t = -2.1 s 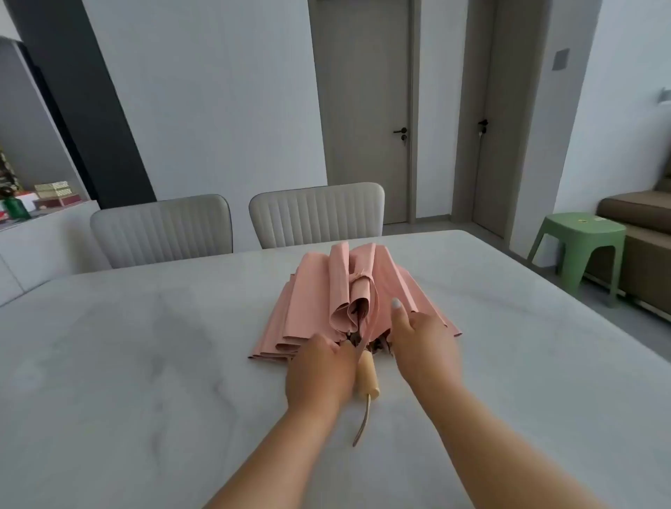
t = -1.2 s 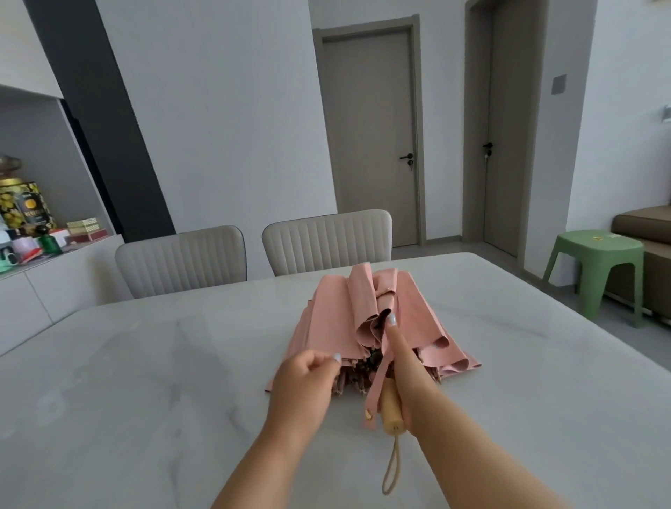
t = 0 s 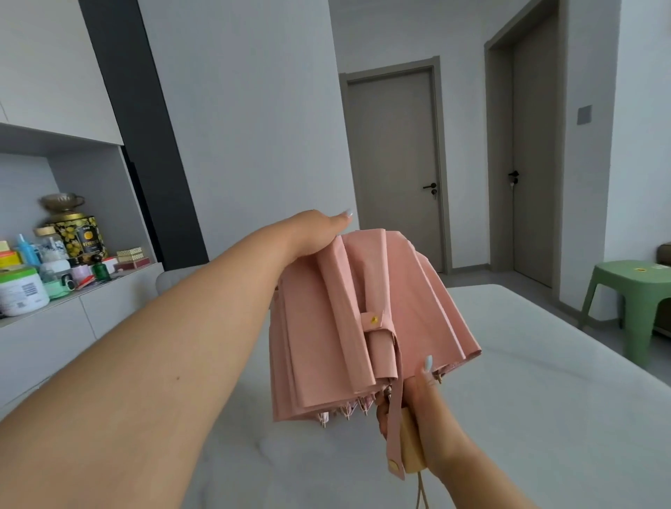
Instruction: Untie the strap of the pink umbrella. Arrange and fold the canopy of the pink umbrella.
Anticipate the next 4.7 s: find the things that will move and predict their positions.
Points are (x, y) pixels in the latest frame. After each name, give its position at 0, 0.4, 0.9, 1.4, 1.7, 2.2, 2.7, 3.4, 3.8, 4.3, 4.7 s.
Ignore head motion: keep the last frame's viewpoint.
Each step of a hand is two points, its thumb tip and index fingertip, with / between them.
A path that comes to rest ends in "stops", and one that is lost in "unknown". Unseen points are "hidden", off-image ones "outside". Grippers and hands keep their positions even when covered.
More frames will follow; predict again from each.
pink folding umbrella: (372, 334) (372, 329) (378, 328) (389, 337) (380, 324) (394, 322) (389, 319) (382, 317) (380, 318) (380, 324) (372, 327)
left hand: (352, 208)/(337, 239) (360, 200)/(347, 228) (343, 211)/(350, 209) (410, 261)/(375, 313) (344, 261)/(347, 325) (328, 297)/(319, 326) (363, 203)/(358, 226) (326, 230)/(316, 228) (328, 231)/(324, 217) (386, 193)/(360, 227) (383, 209)/(353, 219)
right hand: (424, 357)/(371, 400) (424, 344)/(375, 380) (413, 345)/(383, 387) (430, 351)/(367, 382) (398, 383)/(374, 387) (392, 348)/(397, 386) (385, 358)/(391, 399) (381, 364)/(388, 397) (370, 372)/(389, 408) (365, 378)/(381, 408) (360, 386)/(375, 412)

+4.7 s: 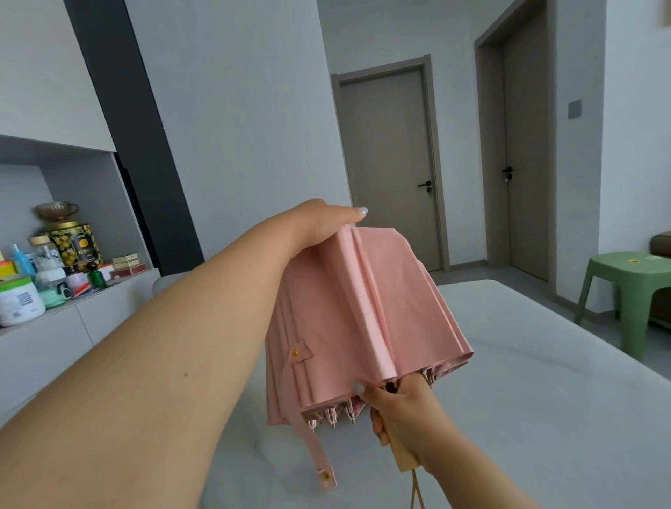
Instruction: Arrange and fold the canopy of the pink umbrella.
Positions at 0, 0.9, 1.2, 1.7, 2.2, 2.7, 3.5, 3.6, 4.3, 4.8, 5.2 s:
pink folding umbrella: (364, 325) (362, 328) (365, 325) (353, 326) (358, 323) (364, 324) (365, 324) (362, 326) (368, 320) (378, 322) (385, 320)
left hand: (371, 209)/(344, 220) (351, 197)/(336, 224) (347, 221)/(339, 227) (337, 217)/(336, 226) (336, 201)/(330, 218) (342, 218)/(336, 222) (319, 238)/(303, 231) (309, 244)/(295, 232) (350, 296)/(342, 310) (358, 300)/(347, 303) (348, 290)/(287, 282)
right hand: (354, 384)/(369, 409) (347, 401)/(364, 411) (345, 400)/(373, 419) (360, 409)/(365, 406) (393, 370)/(366, 379) (400, 354)/(370, 390) (362, 367)/(369, 385) (355, 376)/(367, 399) (356, 378)/(361, 396) (356, 370)/(361, 382) (364, 365)/(369, 394)

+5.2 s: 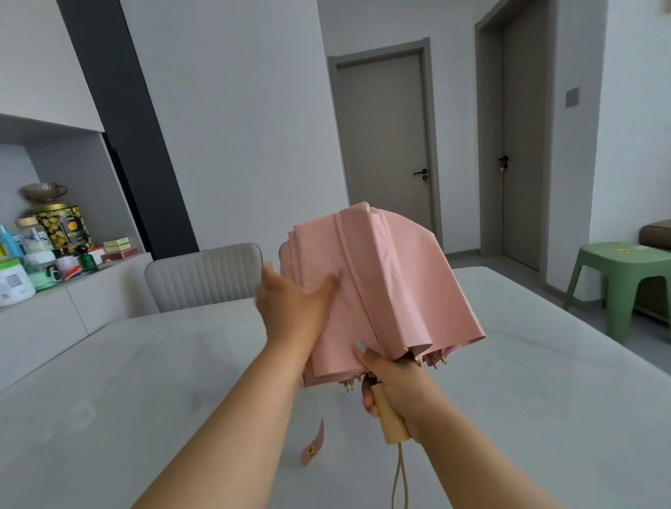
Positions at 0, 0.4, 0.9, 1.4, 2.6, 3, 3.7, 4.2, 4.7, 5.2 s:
pink folding umbrella: (375, 300) (376, 297) (370, 302) (363, 308) (365, 309) (377, 299) (361, 300) (385, 292) (374, 296) (370, 296)
left hand: (339, 271)/(279, 263) (367, 171)/(346, 214) (354, 193)/(343, 196) (364, 198)/(353, 205) (304, 236)/(289, 230) (350, 251)/(305, 270) (325, 261)/(330, 279) (302, 236)/(279, 253) (357, 178)/(343, 209) (359, 211)/(356, 222)
right hand: (353, 343)/(358, 371) (352, 345)/(364, 380) (345, 351)/(360, 380) (340, 357)/(353, 383) (352, 351)/(351, 374) (354, 352)/(359, 368) (338, 354)/(351, 356) (353, 355)/(354, 382) (343, 365)/(350, 392) (342, 365)/(353, 391)

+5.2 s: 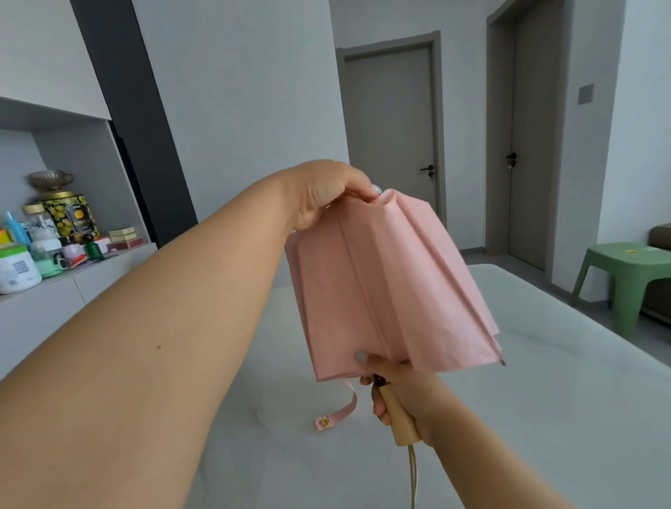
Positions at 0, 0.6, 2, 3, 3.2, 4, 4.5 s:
pink folding umbrella: (386, 290) (379, 292) (376, 295) (375, 299) (375, 298) (381, 297) (401, 288)
left hand: (376, 202)/(373, 214) (366, 190)/(352, 196) (356, 180)/(340, 197) (300, 213)/(295, 232) (292, 223)/(285, 234) (339, 255)/(351, 271) (329, 259)/(356, 268)
right hand: (355, 359)/(366, 386) (366, 364)/(368, 389) (356, 359)/(369, 389) (377, 346)/(352, 374) (360, 344)/(358, 379) (348, 370)/(349, 385) (352, 374)/(349, 374)

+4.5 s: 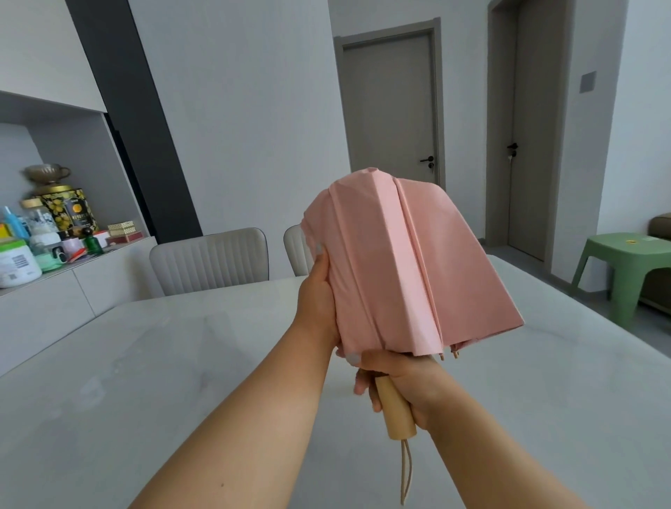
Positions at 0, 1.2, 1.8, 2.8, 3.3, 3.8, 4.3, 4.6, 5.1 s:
pink folding umbrella: (396, 277) (391, 285) (398, 281) (402, 286) (388, 290) (383, 292) (381, 292) (376, 294) (389, 285)
left hand: (325, 249)/(353, 259) (350, 155)/(351, 178) (349, 175)/(338, 188) (352, 166)/(321, 193) (306, 214)/(308, 236) (294, 240)/(284, 229) (349, 238)/(345, 268) (336, 249)/(339, 269) (349, 227)/(339, 253)
right hand: (348, 362)/(345, 362) (354, 369)/(359, 370) (359, 366)/(366, 368) (358, 365)/(369, 368) (348, 373)/(356, 364) (350, 352)/(354, 365) (354, 359)/(355, 367) (346, 369)/(344, 355) (357, 366)/(356, 363)

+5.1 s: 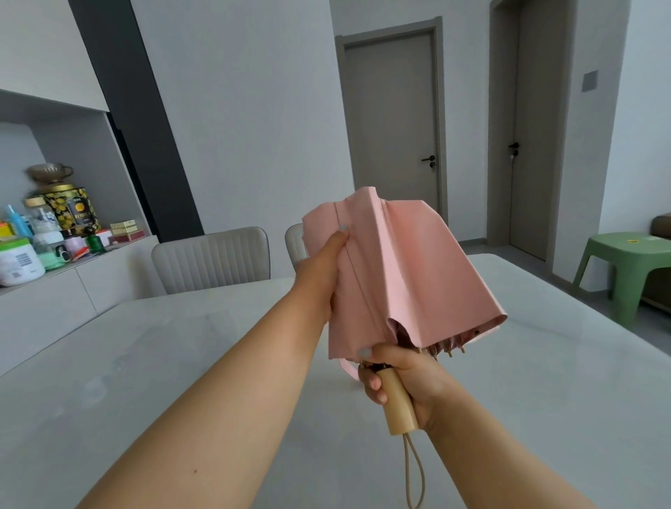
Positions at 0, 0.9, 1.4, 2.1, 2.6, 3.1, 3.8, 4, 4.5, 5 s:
pink folding umbrella: (390, 283) (373, 286) (378, 279) (388, 283) (385, 284) (398, 288) (406, 288) (410, 285) (417, 283) (420, 281)
left hand: (351, 226)/(340, 251) (350, 183)/(350, 192) (354, 165)/(348, 191) (358, 198)/(354, 206) (343, 171)/(339, 183) (308, 218)/(302, 213) (329, 239)/(346, 239) (377, 221)/(344, 239) (368, 235)/(374, 250) (330, 204)/(306, 219)
right hand: (358, 363)/(357, 360) (355, 372)/(361, 371) (367, 365)/(370, 363) (371, 368)/(375, 368) (367, 370)/(372, 371) (366, 362)/(368, 355) (367, 347)/(371, 350) (369, 352)/(367, 357) (379, 363)/(365, 345) (378, 364)/(374, 352)

